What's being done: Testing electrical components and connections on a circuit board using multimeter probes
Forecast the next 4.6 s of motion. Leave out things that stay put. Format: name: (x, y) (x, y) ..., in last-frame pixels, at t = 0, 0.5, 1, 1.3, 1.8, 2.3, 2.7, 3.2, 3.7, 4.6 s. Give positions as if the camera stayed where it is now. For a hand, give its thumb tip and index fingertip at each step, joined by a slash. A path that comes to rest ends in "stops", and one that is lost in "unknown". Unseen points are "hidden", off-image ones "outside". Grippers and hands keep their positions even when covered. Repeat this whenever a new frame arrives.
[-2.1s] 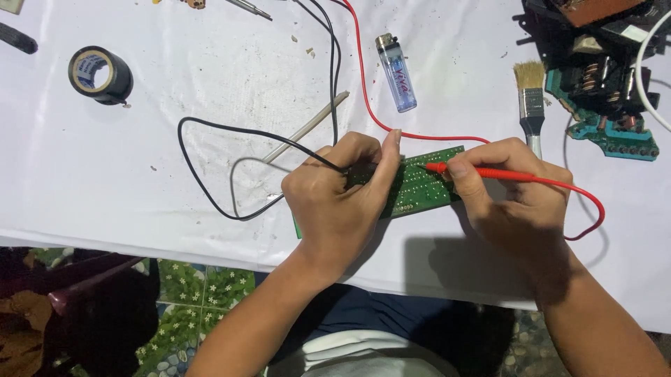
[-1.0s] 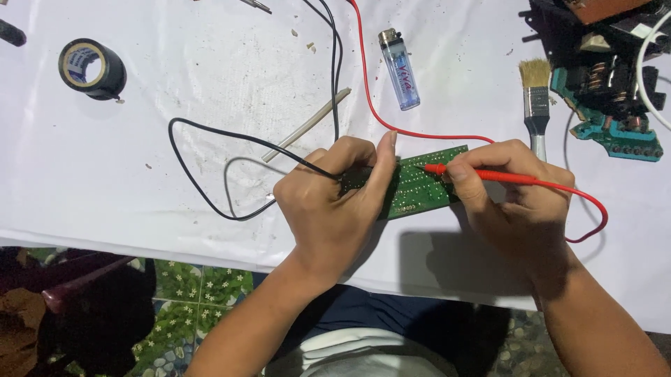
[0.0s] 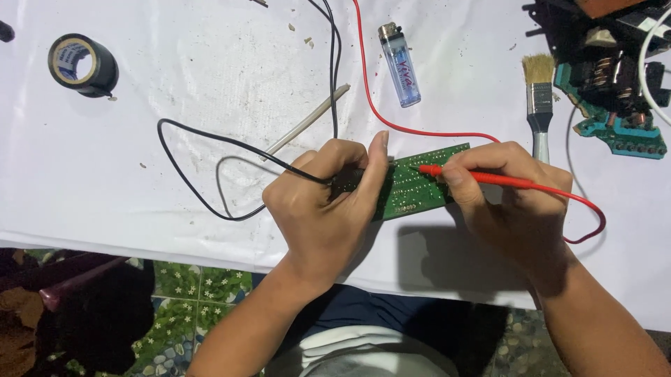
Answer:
red multimeter probe: (476, 177) (475, 177) (467, 179) (465, 177) (464, 179) (461, 181) (461, 180) (462, 180) (458, 184) (455, 185)
black multimeter probe: (351, 179) (350, 178) (342, 181) (342, 181) (340, 181) (339, 181) (337, 180) (337, 180) (336, 182) (332, 183)
left hand: (379, 135)/(363, 177) (379, 136)/(363, 174) (371, 138)/(357, 175) (371, 139)/(357, 175) (369, 139)/(355, 176) (366, 138)/(351, 176) (364, 137)/(350, 177) (366, 138)/(351, 176) (362, 138)/(349, 178) (355, 139)/(346, 174)
right hand: (454, 162)/(458, 168) (452, 162)/(457, 167) (443, 169)/(447, 170) (445, 168)/(447, 170) (443, 172)/(446, 172) (438, 174)/(443, 171) (439, 173)/(445, 171) (441, 170)/(444, 174) (432, 177)/(444, 174) (432, 179)/(443, 177)

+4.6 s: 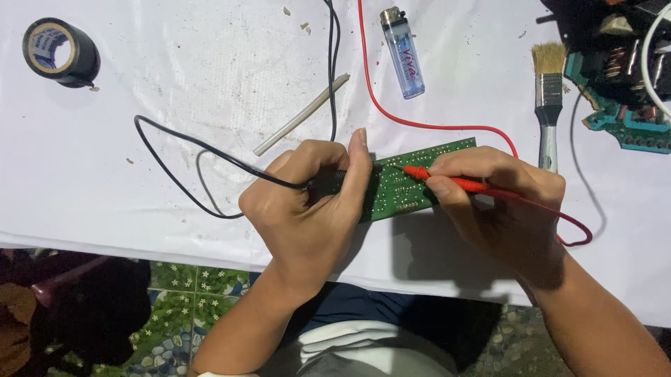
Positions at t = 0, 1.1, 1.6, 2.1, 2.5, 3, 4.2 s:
red multimeter probe: (460, 183) (455, 185) (451, 188) (449, 185) (445, 183) (440, 183) (434, 190)
black multimeter probe: (331, 182) (325, 183) (321, 189) (319, 186) (312, 191) (308, 190) (289, 196)
left hand: (356, 135)/(346, 173) (339, 140)/(338, 180) (325, 147)/(331, 181) (331, 148)/(331, 186) (321, 151)/(323, 192) (317, 151)/(317, 190) (300, 156)/(300, 194)
right hand: (436, 177)/(448, 175) (430, 179)/(439, 174) (423, 181)/(433, 177) (423, 180)/(428, 172) (417, 170)/(418, 177) (417, 169)/(418, 176) (413, 179)/(412, 183)

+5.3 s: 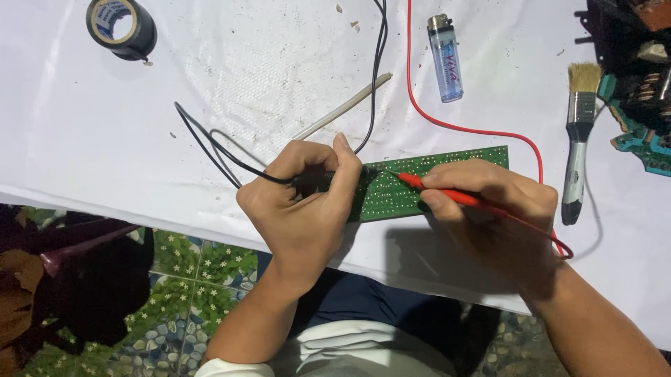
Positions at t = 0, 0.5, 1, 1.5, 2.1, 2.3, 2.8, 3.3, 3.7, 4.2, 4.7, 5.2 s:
red multimeter probe: (453, 195) (452, 193) (451, 197) (449, 197) (439, 201) (438, 200) (443, 201) (448, 199) (451, 199) (456, 198) (458, 197) (461, 192)
black multimeter probe: (325, 180) (317, 181) (323, 185) (315, 183) (311, 187) (308, 189) (314, 194) (317, 194) (317, 193) (330, 186) (331, 188) (339, 185)
left hand: (341, 138)/(338, 177) (333, 142)/(330, 181) (337, 146)/(334, 185) (332, 145)/(329, 181) (325, 150)/(322, 186) (324, 150)/(322, 186) (329, 157)/(325, 193) (333, 156)/(330, 192) (332, 156)/(329, 191) (343, 147)/(340, 184) (347, 149)/(343, 186) (354, 147)/(350, 184)
right hand: (429, 190)/(436, 182) (431, 186)/(432, 182) (429, 191)/(433, 188) (427, 192)/(430, 188) (419, 199)/(419, 191) (419, 199)/(420, 189) (427, 199)/(427, 195) (431, 192)/(429, 193) (437, 189)/(435, 196) (443, 186)/(438, 197) (443, 185)/(440, 193) (451, 179)/(443, 188)

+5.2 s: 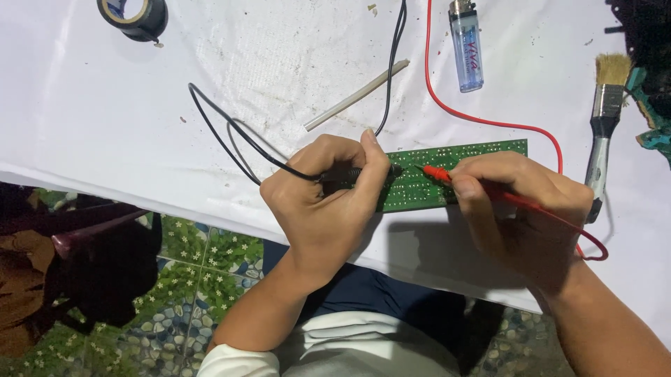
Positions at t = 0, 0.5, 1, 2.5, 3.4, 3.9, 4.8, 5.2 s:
red multimeter probe: (477, 186) (475, 187) (483, 185) (502, 183) (497, 184) (499, 186) (503, 185) (513, 183)
black multimeter probe: (351, 175) (352, 177) (353, 175) (370, 173) (374, 174) (379, 171) (383, 172) (385, 180)
left hand: (368, 136)/(363, 174) (367, 137)/(362, 174) (370, 136)/(365, 171) (391, 132)/(383, 172) (396, 132)/(388, 172) (403, 130)/(396, 170) (408, 130)/(398, 170) (409, 139)/(400, 178)
right hand: (468, 172)/(458, 181) (463, 174)/(457, 180) (475, 170)/(466, 176) (496, 163)/(484, 175) (488, 165)/(481, 174) (489, 167)/(480, 175) (491, 164)/(482, 172) (502, 161)/(490, 176)

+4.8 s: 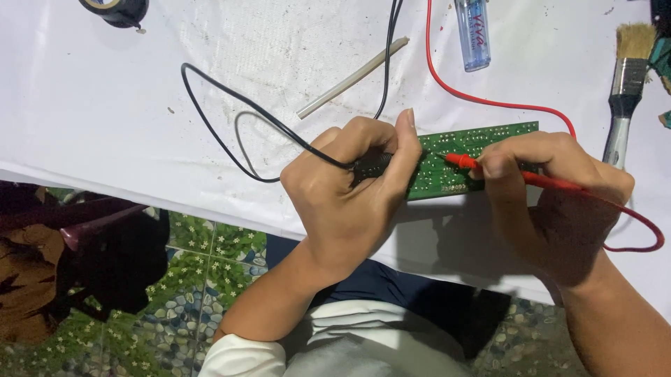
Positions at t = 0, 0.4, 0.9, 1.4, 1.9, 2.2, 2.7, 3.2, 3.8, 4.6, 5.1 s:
red multimeter probe: (511, 174) (522, 172) (498, 191) (481, 207) (622, 160) (656, 154) (667, 193) (585, 227) (518, 235) (510, 231) (510, 229)
black multimeter probe: (377, 163) (380, 172) (333, 191) (267, 203) (270, 205) (270, 203) (308, 216) (379, 213) (395, 231) (396, 228) (395, 220)
left hand: (404, 116)/(393, 161) (405, 127)/(396, 170) (360, 147)/(350, 183) (271, 163)/(274, 194) (276, 166)/(281, 203) (277, 160)/(284, 193) (322, 164)/(323, 200) (402, 157)/(400, 204) (411, 182)/(408, 232) (414, 174)/(415, 226) (411, 165)/(409, 220)
right hand: (497, 151)/(488, 160) (510, 148)/(497, 164) (484, 173)/(485, 183) (456, 200)/(462, 189) (615, 135)/(596, 152) (642, 125)/(619, 141) outside/(647, 170) (585, 214)/(561, 211) (513, 224)/(500, 229) (494, 227)/(484, 221) (490, 225)/(483, 219)

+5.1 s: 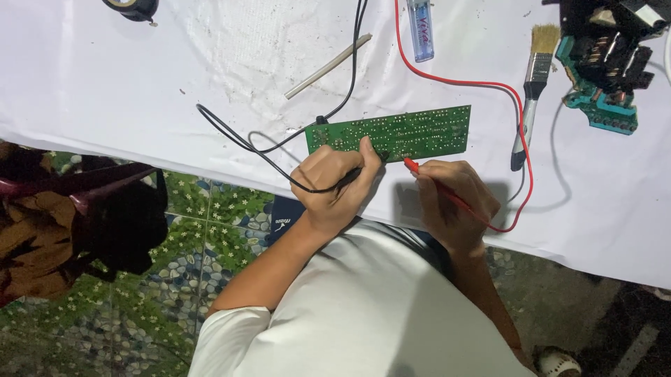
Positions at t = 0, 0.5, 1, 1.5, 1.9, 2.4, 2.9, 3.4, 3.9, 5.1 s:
red multimeter probe: (433, 180) (431, 180) (432, 178) (439, 173) (435, 171) (435, 167) (435, 167) (452, 163) (450, 163) (476, 175)
black multimeter probe: (354, 174) (353, 170) (354, 168) (356, 163) (360, 162) (359, 158) (361, 157) (368, 156) (373, 153) (406, 150)
left hand: (365, 137)/(363, 174) (365, 132)/(363, 168) (369, 132)/(365, 167) (370, 126)/(366, 161) (375, 124)/(372, 158) (374, 120)/(373, 154) (374, 122)/(372, 155) (384, 118)/(382, 153) (386, 116)/(385, 148) (429, 115)/(417, 147)
right hand: (420, 178)/(417, 174) (419, 176)/(416, 169) (420, 172)/(417, 167) (429, 171)/(427, 162) (425, 168)/(426, 157) (424, 164)/(425, 153) (424, 163)/(426, 153) (446, 162)/(449, 147) (444, 159)/(444, 148) (478, 167)/(472, 163)

